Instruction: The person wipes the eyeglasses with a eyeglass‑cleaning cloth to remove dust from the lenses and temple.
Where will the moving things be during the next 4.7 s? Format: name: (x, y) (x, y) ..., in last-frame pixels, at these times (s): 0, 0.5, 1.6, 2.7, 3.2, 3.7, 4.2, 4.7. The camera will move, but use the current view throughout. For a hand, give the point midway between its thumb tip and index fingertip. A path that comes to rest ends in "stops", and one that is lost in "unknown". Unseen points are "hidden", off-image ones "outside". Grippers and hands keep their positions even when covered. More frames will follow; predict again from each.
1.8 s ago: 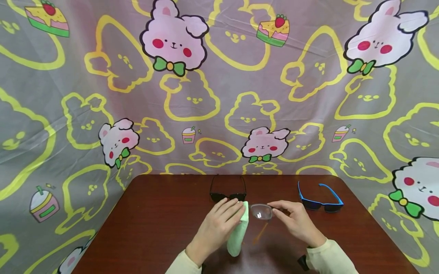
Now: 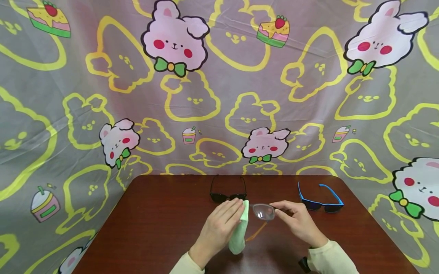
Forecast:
clear eyeglasses with orange temples: (253, 208) (253, 208) (260, 212) (261, 214) (264, 215) stops
light green cleaning cloth: (239, 230) (240, 229) hidden (251, 239) stops

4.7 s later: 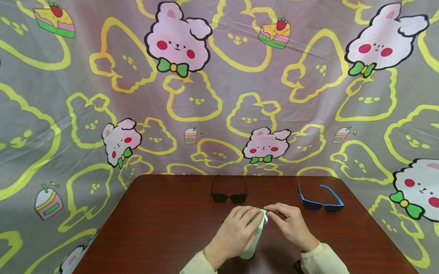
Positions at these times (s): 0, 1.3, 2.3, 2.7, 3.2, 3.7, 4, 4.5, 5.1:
clear eyeglasses with orange temples: (266, 215) (266, 212) (257, 212) (255, 210) stops
light green cleaning cloth: (254, 238) (253, 236) (244, 236) (248, 237) (235, 229) (233, 227) (236, 229) (235, 227) (235, 218)
left hand: (260, 221) (265, 226) (249, 221) (242, 220) (233, 212) (232, 208) (234, 209) (233, 207) (230, 206)
right hand: (266, 212) (268, 212) (271, 208) (275, 208) (279, 205) (278, 205) (280, 204) (279, 205) (276, 206)

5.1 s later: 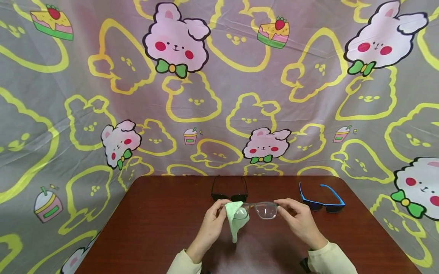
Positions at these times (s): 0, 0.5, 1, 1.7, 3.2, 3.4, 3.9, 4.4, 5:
clear eyeglasses with orange temples: (254, 207) (255, 210) (257, 212) (256, 216) stops
light green cleaning cloth: (235, 218) (234, 215) (233, 223) (233, 226) (232, 233) (231, 232) (232, 225) (231, 220) (236, 218)
left hand: (230, 206) (231, 206) (230, 207) (232, 210) (233, 218) (233, 214) (231, 210) (230, 209) (234, 207)

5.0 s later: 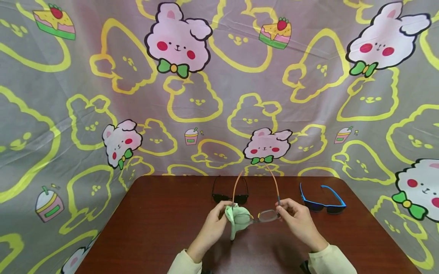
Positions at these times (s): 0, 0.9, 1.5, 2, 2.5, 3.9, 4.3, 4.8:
clear eyeglasses with orange temples: (256, 218) (255, 223) (256, 228) (256, 233) (255, 234) (256, 225) (256, 212) (254, 209)
light green cleaning cloth: (237, 218) (236, 225) (236, 225) (236, 220) (235, 217) (219, 199) (219, 210) (222, 216)
left hand: (235, 207) (233, 208) (230, 202) (229, 197) (228, 193) (214, 184) (218, 193) (225, 201)
right hand: (276, 208) (271, 213) (269, 218) (270, 221) (270, 223) (273, 217) (276, 210) (274, 207)

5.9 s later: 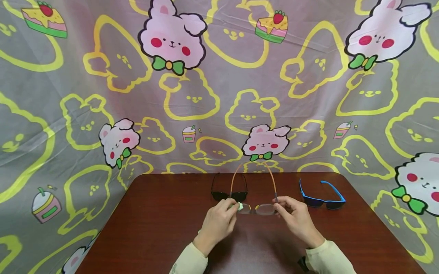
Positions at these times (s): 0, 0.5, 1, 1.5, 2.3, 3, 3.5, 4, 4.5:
light green cleaning cloth: (239, 206) (238, 207) (239, 206) (241, 208) (244, 210) (245, 211) (247, 213) (251, 220) (248, 210)
left hand: (237, 209) (234, 210) (235, 215) (238, 215) (241, 218) (244, 220) (245, 222) (249, 221) (246, 213)

